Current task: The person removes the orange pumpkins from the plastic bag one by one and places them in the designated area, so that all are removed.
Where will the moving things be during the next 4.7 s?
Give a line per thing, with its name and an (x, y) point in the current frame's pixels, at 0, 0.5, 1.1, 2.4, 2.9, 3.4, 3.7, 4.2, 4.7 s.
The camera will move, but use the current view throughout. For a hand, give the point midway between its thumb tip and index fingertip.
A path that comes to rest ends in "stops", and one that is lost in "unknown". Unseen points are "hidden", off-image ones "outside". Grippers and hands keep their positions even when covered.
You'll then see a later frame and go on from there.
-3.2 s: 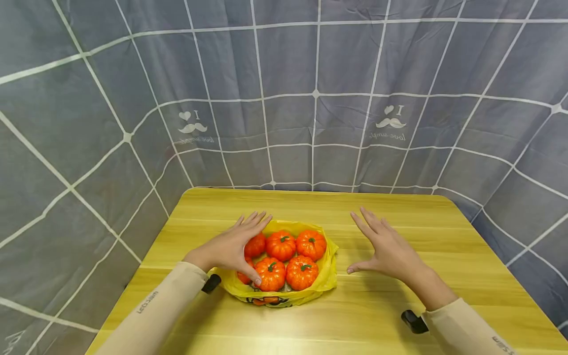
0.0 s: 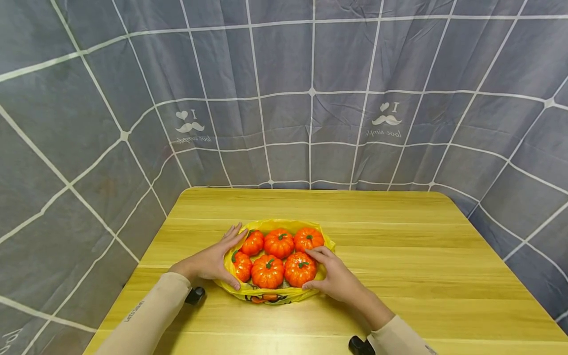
small orange pumpkin: (300, 269) (300, 267) (309, 254) (355, 234) (358, 236) stops
right hand: (300, 269) (299, 269) (308, 255) (356, 236) (358, 237) (359, 239) (360, 231) (350, 224) (321, 237)

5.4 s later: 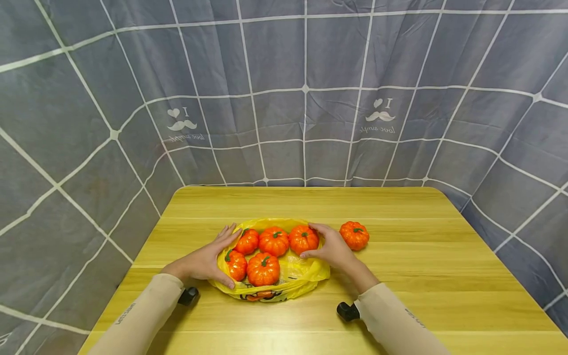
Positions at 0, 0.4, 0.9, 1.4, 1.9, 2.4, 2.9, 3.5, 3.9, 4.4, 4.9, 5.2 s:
small orange pumpkin: (304, 240) (304, 240) (304, 235) (313, 227) (332, 221) (358, 217) (382, 219) (388, 232) (387, 234) stops
right hand: (302, 240) (301, 240) (301, 236) (310, 229) (331, 223) (357, 218) (381, 220) (388, 232) (387, 235) (389, 230) (381, 223) (360, 226)

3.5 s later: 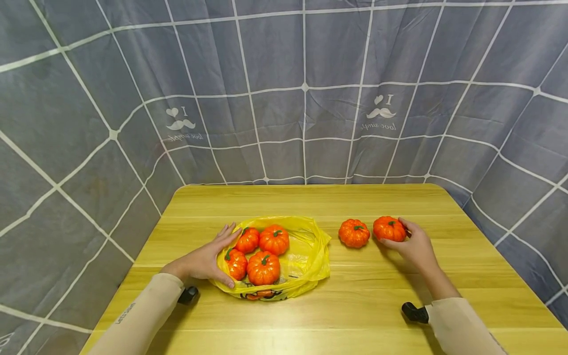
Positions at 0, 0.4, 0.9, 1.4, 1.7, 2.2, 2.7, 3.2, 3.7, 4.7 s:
right hand: (389, 229) (387, 232) (389, 228) (381, 221) (360, 224) (320, 239) (296, 252) (274, 264) (263, 270) (262, 267)

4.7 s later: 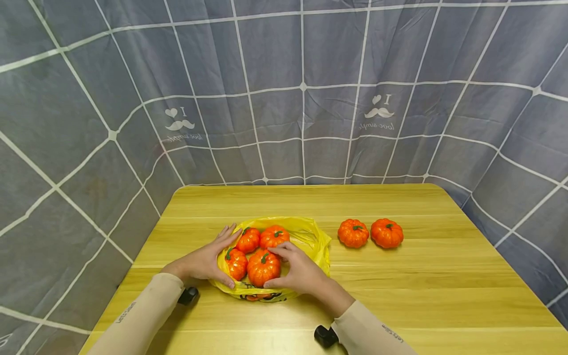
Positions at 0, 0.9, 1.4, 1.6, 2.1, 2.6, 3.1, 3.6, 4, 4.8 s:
small orange pumpkin: (264, 267) (283, 244) (302, 232) (310, 227) (338, 216) (362, 209) (389, 206) (421, 210) (424, 222) (416, 233)
right hand: (262, 267) (282, 247) (301, 234) (309, 229) (337, 218) (363, 211) (391, 207) (423, 211) (427, 224) (418, 235)

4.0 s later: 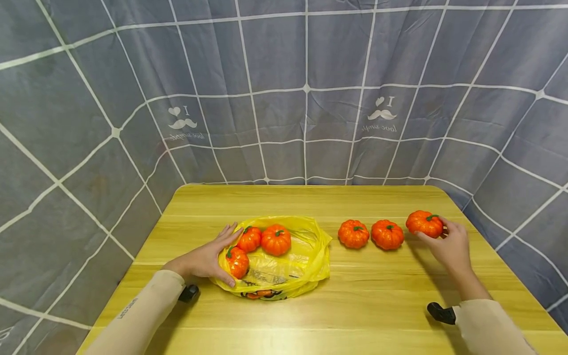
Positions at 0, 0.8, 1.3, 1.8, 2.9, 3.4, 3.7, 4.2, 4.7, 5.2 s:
small orange pumpkin: (424, 224) (417, 235) stops
right hand: (427, 226) (418, 237) (421, 229) (415, 217) (339, 222) (307, 228) (293, 233) (279, 238) (274, 240) (279, 237)

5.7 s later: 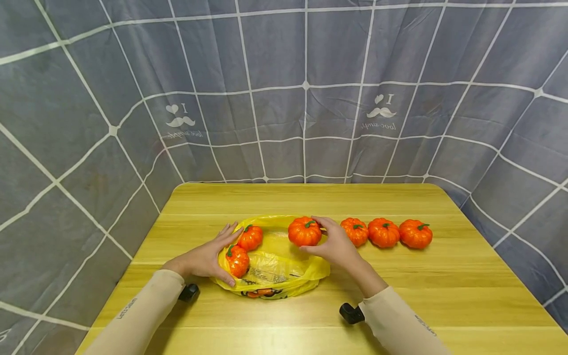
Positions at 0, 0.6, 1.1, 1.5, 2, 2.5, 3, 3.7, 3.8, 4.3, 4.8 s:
small orange pumpkin: (304, 232) (343, 240) (356, 251) (357, 257) stops
right hand: (302, 233) (342, 241) (355, 252) (357, 257) (356, 254) (341, 242) (311, 237) (278, 248) (274, 248) (259, 252) (244, 255)

